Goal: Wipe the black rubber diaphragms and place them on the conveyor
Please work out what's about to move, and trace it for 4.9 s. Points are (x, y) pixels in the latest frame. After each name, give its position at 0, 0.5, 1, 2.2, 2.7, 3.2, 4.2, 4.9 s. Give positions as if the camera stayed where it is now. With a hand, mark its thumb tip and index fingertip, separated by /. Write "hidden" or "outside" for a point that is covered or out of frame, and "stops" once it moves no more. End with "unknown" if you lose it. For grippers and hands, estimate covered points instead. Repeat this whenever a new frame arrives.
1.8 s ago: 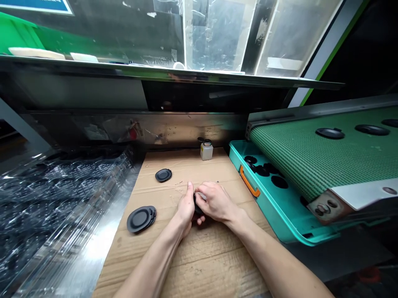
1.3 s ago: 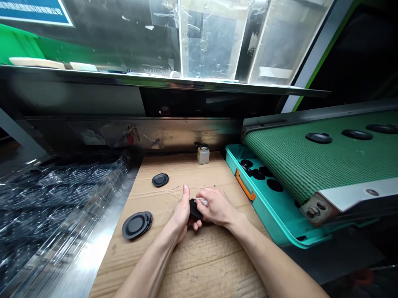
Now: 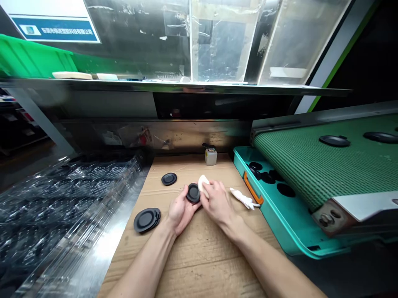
black rubber diaphragm: (193, 194) (194, 192) (191, 194) (174, 176) hidden hidden (167, 178) (167, 178)
black rubber diaphragm: (334, 141) (334, 141) (334, 141) (334, 141) (334, 141) (280, 160) (192, 191) (191, 197)
white half-round sponge pad: (203, 183) (209, 197) (207, 196) (205, 195) (207, 190) (209, 189) (198, 187) (196, 193)
left hand: (190, 186)/(198, 184) (207, 197)/(184, 173) (202, 194)/(194, 187) (178, 181)/(172, 172) (251, 144)/(245, 134) unknown
right hand: (203, 197)/(201, 189) (206, 201)/(205, 195) (206, 201)/(205, 196) (207, 201)/(207, 197) (204, 199)/(207, 192) (207, 198)/(209, 192) (196, 199)/(194, 189) (198, 196)/(195, 188)

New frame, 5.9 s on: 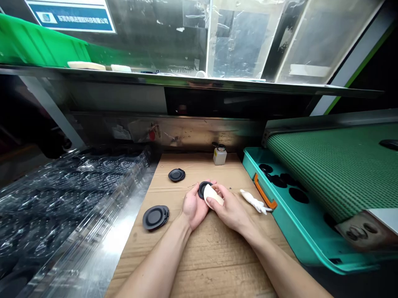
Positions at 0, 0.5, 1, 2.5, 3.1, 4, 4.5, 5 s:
white half-round sponge pad: (212, 195) (215, 193) (207, 187) (213, 187) (218, 193) (220, 185) (218, 195) (220, 203)
left hand: (201, 183)/(209, 181) (205, 184)/(214, 183) (204, 185)/(213, 182) (205, 186)/(212, 184) (191, 181)/(210, 184) (191, 178)/(206, 178) (218, 195)/(196, 170) (221, 200)/(190, 169)
right hand: (211, 199)/(209, 191) (214, 192)/(212, 189) (211, 188)/(212, 186) (215, 191)/(224, 181) (220, 190)/(224, 195) (214, 195)/(216, 183) (215, 200)/(217, 191) (213, 207)/(213, 199)

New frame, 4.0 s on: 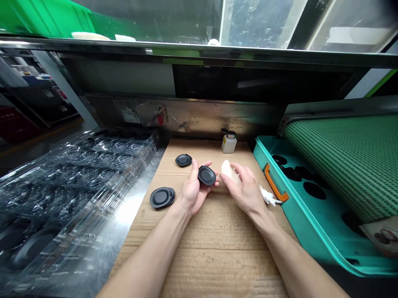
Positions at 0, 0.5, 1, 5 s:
white half-round sponge pad: (228, 171) (224, 181) (227, 190) (228, 181)
left hand: (197, 162)/(213, 163) (225, 181)/(203, 153) (228, 186)/(197, 152) outside
right hand: (220, 181)/(224, 169) (222, 186)/(224, 179) (219, 193)/(219, 185) outside

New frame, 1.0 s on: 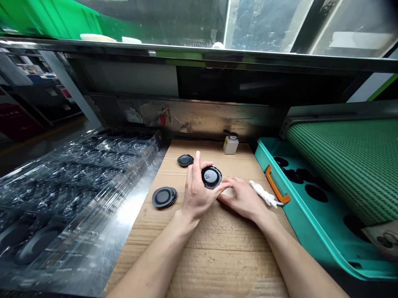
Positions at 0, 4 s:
white half-round sponge pad: (227, 190) (228, 182)
left hand: (229, 186)/(199, 152) outside
right hand: (220, 193)/(220, 186) outside

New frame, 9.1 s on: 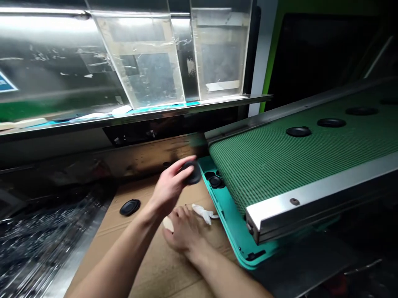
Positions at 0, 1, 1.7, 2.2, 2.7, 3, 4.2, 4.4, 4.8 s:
black rubber diaphragm: (192, 172) (151, 228) (153, 224) (153, 221) (156, 225) (151, 230) (144, 219) (139, 220) (140, 225)
white half-round sponge pad: (169, 223) (148, 220) (152, 215) (153, 221) (151, 213) (150, 223) (165, 211) (164, 219) (165, 221)
left hand: (197, 171)/(196, 160) (144, 219)/(154, 214) (144, 219)/(155, 213) (145, 218)/(156, 209) (147, 218)/(157, 210) (147, 217)/(156, 211) (132, 216)/(141, 208) (125, 216)/(136, 209) (126, 218)/(139, 218)
right hand: (169, 224)/(171, 214) (147, 230)/(148, 216) (148, 235)/(148, 222) (153, 226)/(157, 213) (150, 221)/(154, 215) (152, 220)/(156, 213) (164, 213)/(169, 203) (165, 219)/(169, 210) (165, 221)/(171, 215)

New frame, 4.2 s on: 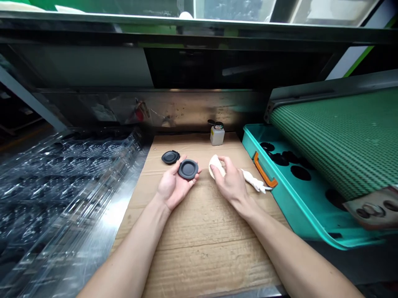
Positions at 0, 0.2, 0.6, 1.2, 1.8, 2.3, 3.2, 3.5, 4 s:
black rubber diaphragm: (188, 169) (184, 168) (184, 174) (188, 180) (200, 193) (203, 195) (187, 181) (187, 177) (196, 172)
white half-round sponge pad: (216, 166) (211, 174) (211, 175) (209, 173) (209, 173) (209, 173) (209, 173) (213, 177) (196, 180)
tool wrapped in white cloth: (256, 182) (256, 182) (256, 182) (221, 169) (208, 183) (213, 188) (238, 185) (246, 184) (246, 184)
left hand: (182, 162)/(189, 157) (176, 160)/(188, 155) (174, 162)/(191, 165) (178, 161)/(200, 174) (195, 165)/(212, 193) (201, 166)/(214, 196) (177, 166)/(200, 176) (173, 161)/(199, 170) (191, 166)/(204, 166)
right hand: (213, 167)/(216, 159) (211, 173)/(213, 167) (210, 175)/(214, 172) (224, 172)/(224, 177) (206, 183)/(208, 190) (210, 186)/(212, 191) (221, 172)/(223, 166) (210, 181)/(210, 170) (200, 190)/(194, 182)

